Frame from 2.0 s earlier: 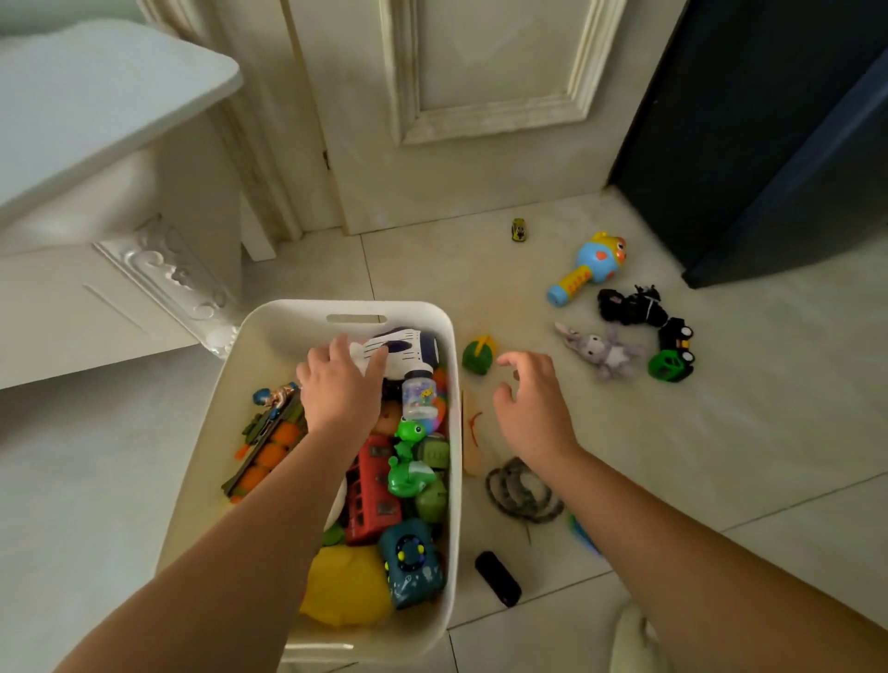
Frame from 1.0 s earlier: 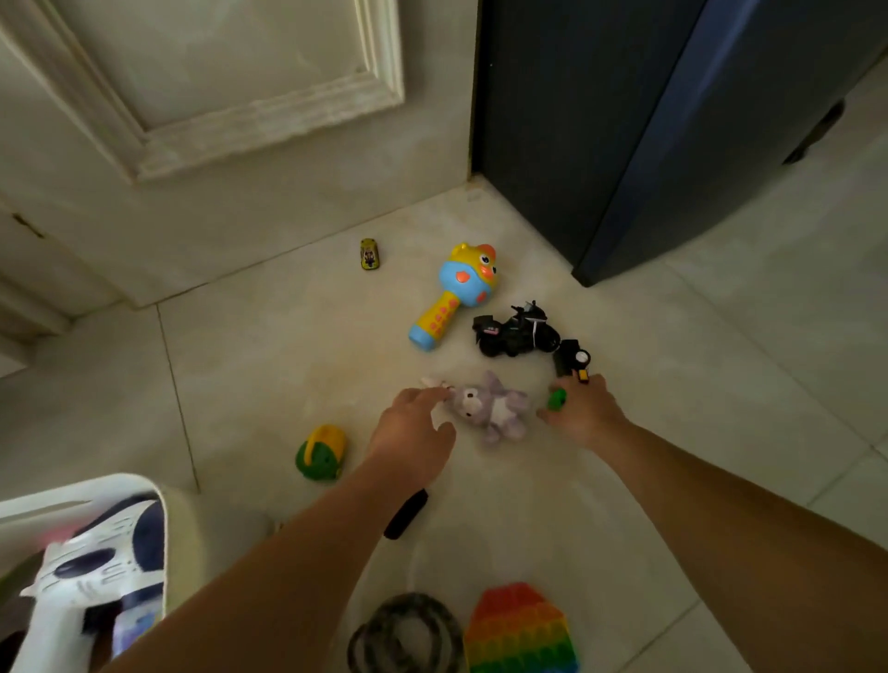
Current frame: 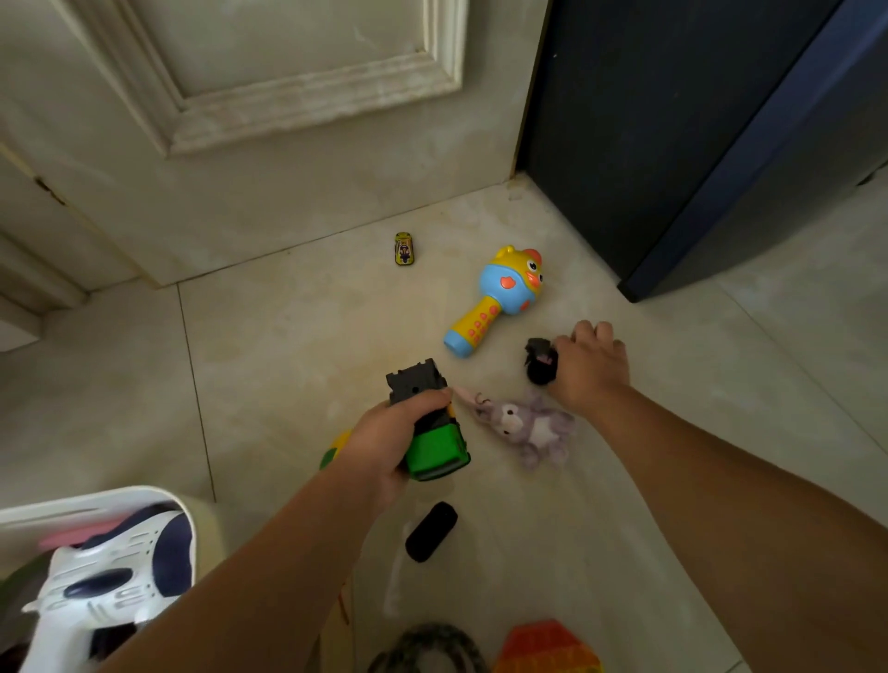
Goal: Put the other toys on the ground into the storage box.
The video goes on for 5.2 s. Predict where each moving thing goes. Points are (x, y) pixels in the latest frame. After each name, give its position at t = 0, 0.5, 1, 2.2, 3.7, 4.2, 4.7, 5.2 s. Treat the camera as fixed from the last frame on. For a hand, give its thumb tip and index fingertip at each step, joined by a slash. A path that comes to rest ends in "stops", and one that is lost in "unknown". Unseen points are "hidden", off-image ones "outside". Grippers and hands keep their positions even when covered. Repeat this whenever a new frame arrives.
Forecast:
green and black toy truck: (429, 422) (382, 360) (348, 353) hidden hidden hidden hidden outside
black toy motorcycle: (548, 361) (432, 388) (405, 384) hidden hidden hidden hidden outside
yellow and blue duck hammer toy: (499, 296) (499, 296) (500, 289) outside outside outside outside outside
left hand: (453, 397)/(446, 401) (364, 322)/(436, 329) (323, 325)/(395, 325) unknown
right hand: (556, 374)/(558, 345) (429, 336)/(452, 363) (447, 331)/(465, 303) outside outside outside outside outside

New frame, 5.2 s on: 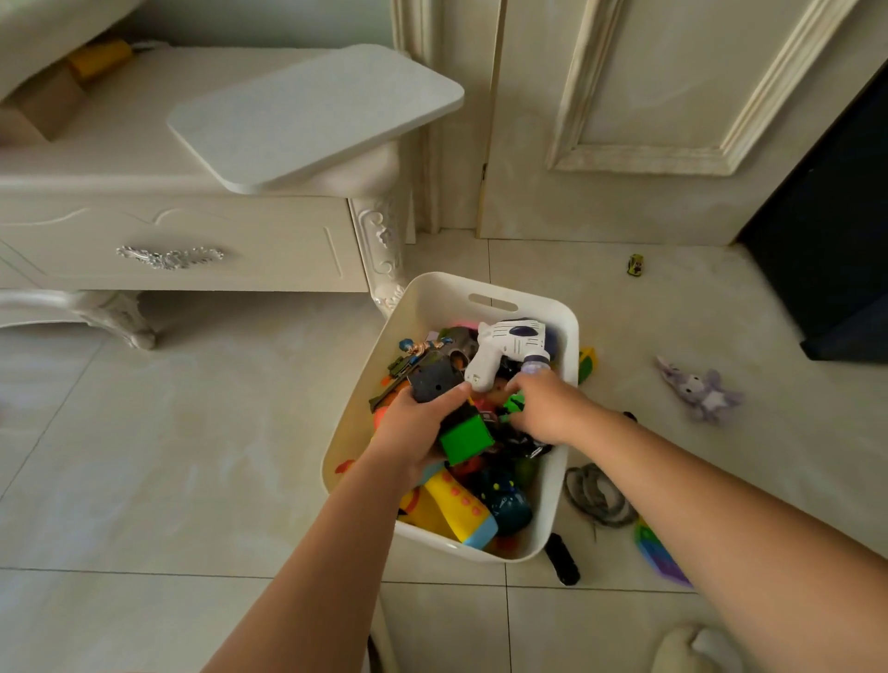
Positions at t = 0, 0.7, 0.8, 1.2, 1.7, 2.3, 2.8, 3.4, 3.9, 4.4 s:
green and black toy truck: (455, 419) (468, 400) (472, 415) (495, 462) stops
black toy motorcycle: (516, 433) (502, 414) (500, 407) (499, 406) (496, 420) stops
black toy car: (562, 559) (562, 559) (562, 559) (562, 559) (562, 559) (562, 559) (573, 551) (588, 541) (597, 525) (584, 528)
left hand: (471, 385)/(449, 385) (462, 374)/(448, 344) (473, 386)/(459, 357) (459, 403)/(443, 410) (500, 390)/(489, 371) (701, 537)/(706, 521) (603, 568)/(579, 497) (582, 506)/(578, 466) (583, 493)/(589, 472) (564, 468)/(567, 488)
right hand: (504, 423)/(501, 387) (510, 428)/(517, 399) (516, 407)/(524, 384) (514, 390)/(527, 374) (525, 369)/(524, 363) (800, 545)/(778, 522) (708, 552)/(730, 544) (609, 500)/(617, 453) (605, 488)/(614, 484) (575, 445)/(576, 442)

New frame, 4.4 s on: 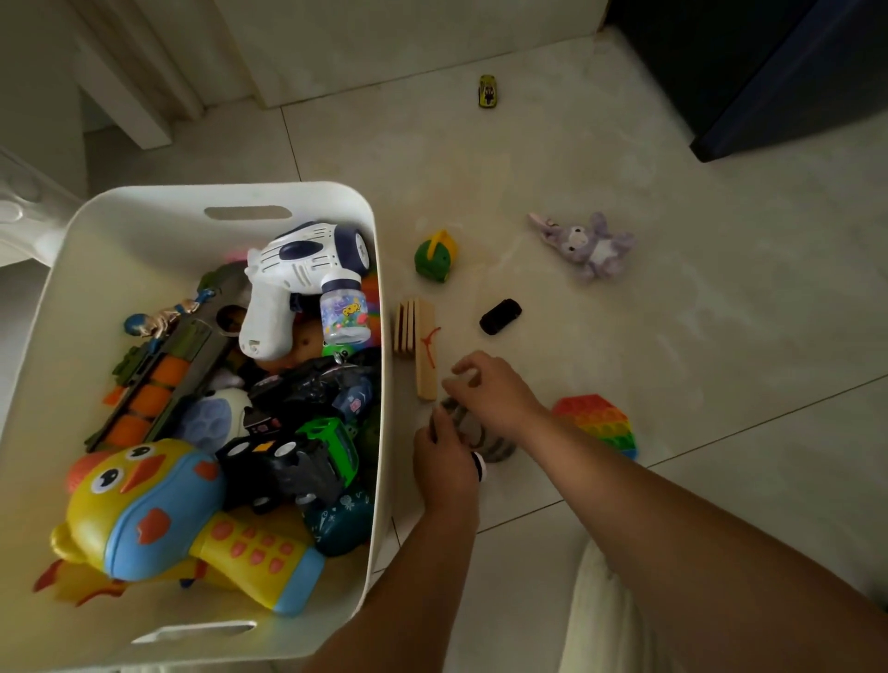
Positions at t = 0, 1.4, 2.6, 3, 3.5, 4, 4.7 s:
coiled gray toy snake: (479, 430) (127, 368) (165, 366) (174, 369) stops
black toy car: (476, 466) (108, 463) (99, 424) (134, 406) (132, 439) stops
wooden clapper with red string: (418, 343) (183, 248) (179, 269) stops
rainbow octagonal pop-it: (597, 427) (597, 427) (597, 427) (597, 427) (597, 427) (597, 427) (557, 429)
left hand: (433, 408)/(449, 423) outside/(59, 352) (32, 355)/(70, 342) (65, 395)/(98, 353) (35, 365)/(81, 321) (533, 394)/(537, 360) (529, 421)/(496, 401)
right hand: (442, 373)/(446, 365) (206, 280)/(198, 213) (160, 326)/(191, 324) (158, 393)/(159, 374) (212, 333)/(174, 335) (582, 389)/(600, 358) (585, 442)/(586, 434)

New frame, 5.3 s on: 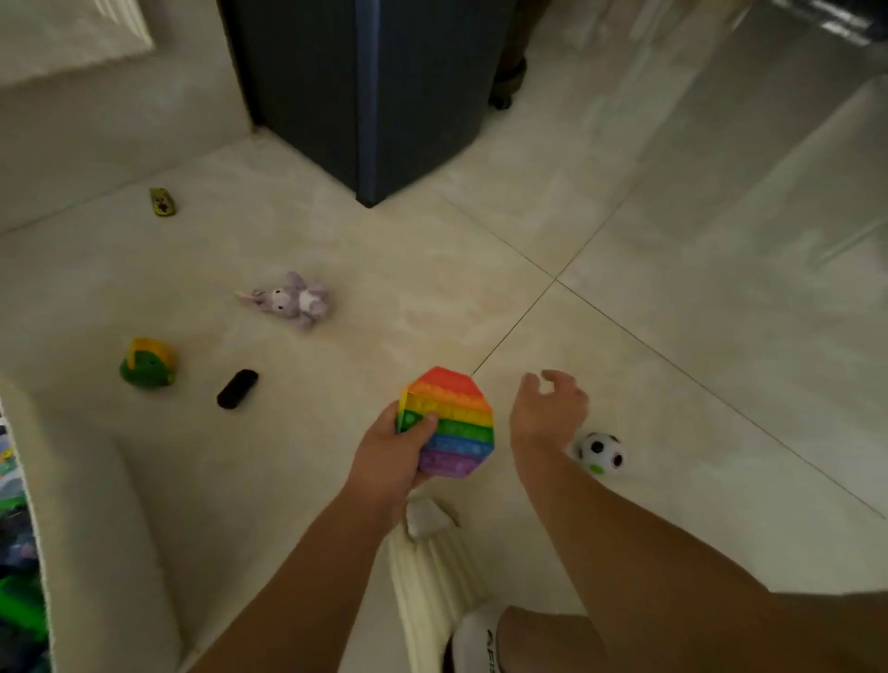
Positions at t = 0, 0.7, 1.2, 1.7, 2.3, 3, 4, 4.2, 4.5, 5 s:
small black toy car: (237, 389) (237, 389) (237, 389) (237, 389) (237, 389) (237, 389) (204, 392) (141, 427) (134, 429) (123, 388)
rainbow octagonal pop-it: (445, 422) (408, 435) (57, 393) outside outside outside outside stops
white puzzle ball with colored spots: (599, 454) (504, 408) (263, 482) outside outside stops
green and yellow round toy: (148, 364) (148, 364) (148, 364) (148, 364) (148, 364) (148, 364) (148, 364) (148, 364) (139, 365) (167, 367)
left hand: (433, 419)/(436, 405) (387, 429)/(394, 411) outside outside outside outside (206, 380)/(219, 389) (152, 410)/(173, 415) (138, 408)/(157, 416) (137, 336)/(171, 360)
right hand: (533, 379)/(535, 380) (477, 408)/(496, 394) (70, 341)/(59, 365) outside outside outside (211, 405)/(209, 392) (172, 367)/(161, 363) (145, 381)/(129, 351) (142, 373)/(150, 357)

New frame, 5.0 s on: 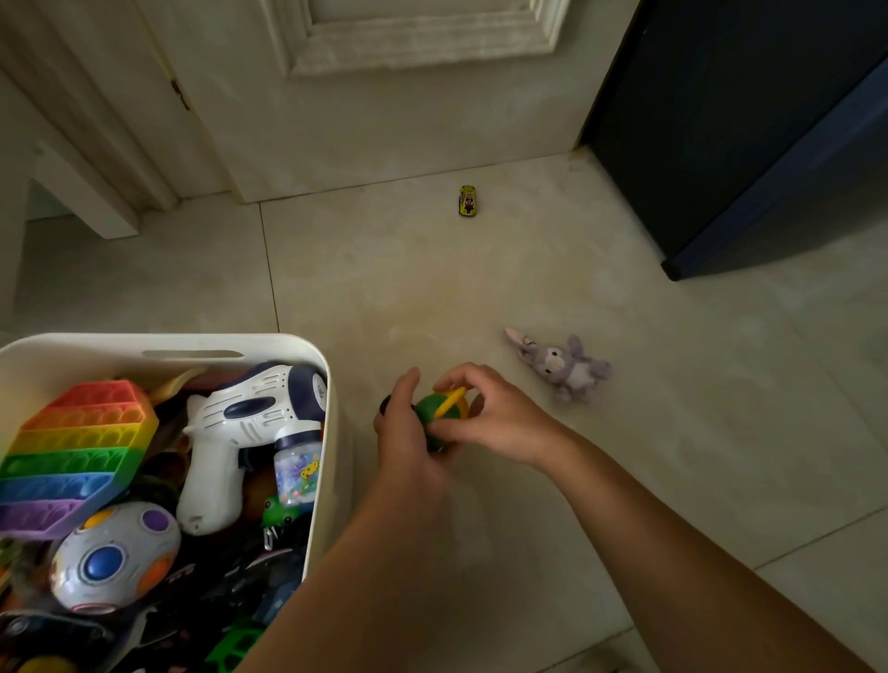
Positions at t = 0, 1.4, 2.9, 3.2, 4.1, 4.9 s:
small black toy car: (388, 407) outside outside outside hidden hidden
green and yellow round toy: (441, 415) outside outside outside outside outside
lilac plush rabbit: (563, 366) (173, 484) (213, 431) stops
left hand: (429, 369)/(431, 389) outside outside outside (75, 521)/(155, 465) (455, 322)/(449, 286)
right hand: (426, 423)/(433, 400) (129, 539)/(145, 436) outside outside (280, 484)/(229, 474) (488, 285)/(482, 268)

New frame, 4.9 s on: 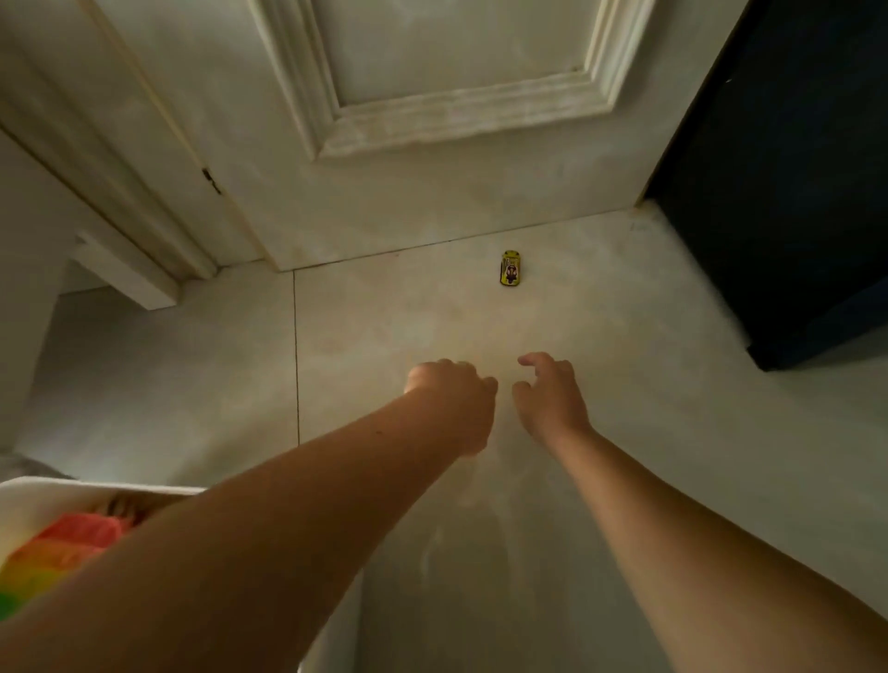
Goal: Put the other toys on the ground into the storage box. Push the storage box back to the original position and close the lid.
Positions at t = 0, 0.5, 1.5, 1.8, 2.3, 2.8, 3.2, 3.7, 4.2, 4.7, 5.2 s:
white storage box: (76, 534) (76, 534) (76, 534) (76, 534) (76, 534) (76, 534) outside outside outside outside outside
small yellow toy car: (511, 268) (511, 268) (539, 373) (416, 454) outside outside stops
left hand: (482, 434)/(479, 384) (503, 461)/(490, 369) (523, 420)/(517, 336) (378, 491)/(381, 433) outside outside outside outside outside outside unknown
right hand: (527, 379)/(521, 354) (493, 329)/(490, 283) (564, 389)/(541, 384) (426, 475)/(407, 502) outside outside outside outside outside outside outside

